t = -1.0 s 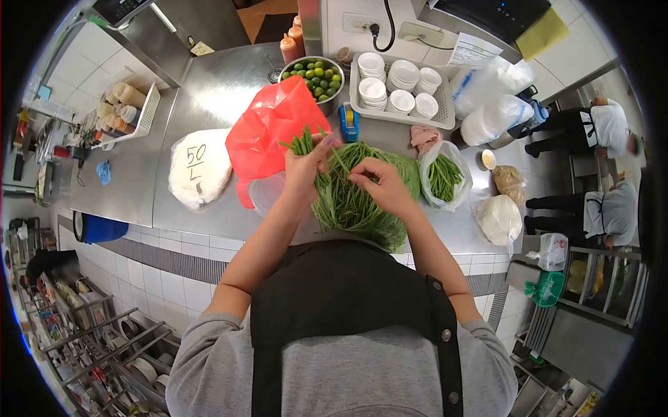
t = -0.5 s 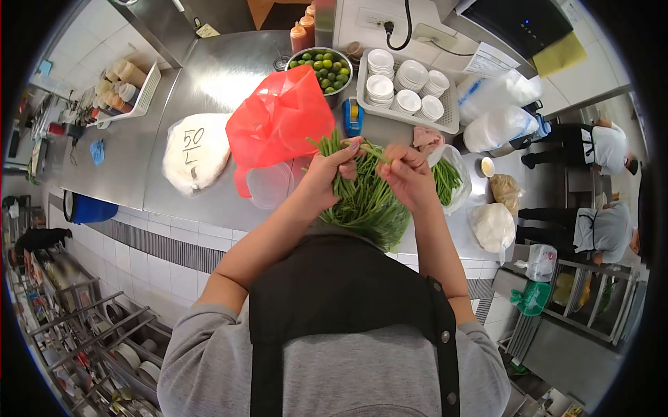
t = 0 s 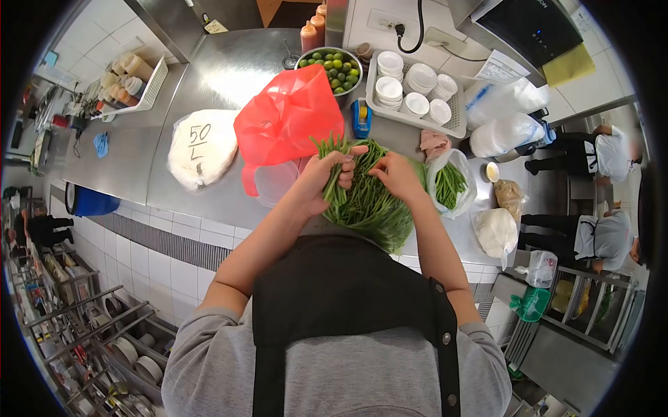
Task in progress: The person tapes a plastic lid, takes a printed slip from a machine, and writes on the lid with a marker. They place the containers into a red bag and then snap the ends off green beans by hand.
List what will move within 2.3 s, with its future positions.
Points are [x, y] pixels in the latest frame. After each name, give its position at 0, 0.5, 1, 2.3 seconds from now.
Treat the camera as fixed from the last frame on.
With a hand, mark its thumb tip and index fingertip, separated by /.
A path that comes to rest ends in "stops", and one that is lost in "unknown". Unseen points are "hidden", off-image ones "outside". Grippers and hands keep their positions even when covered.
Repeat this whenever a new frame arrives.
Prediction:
bunch of green beans: [334, 165] [351, 161] [343, 159] [337, 176]
left hand: [348, 153]/[363, 148] [376, 163]/[370, 158] [369, 159]/[368, 156] [350, 163]/[354, 166]
right hand: [373, 173]/[382, 172] [386, 154]/[391, 154] [381, 156]/[377, 165] [373, 179]/[371, 177]

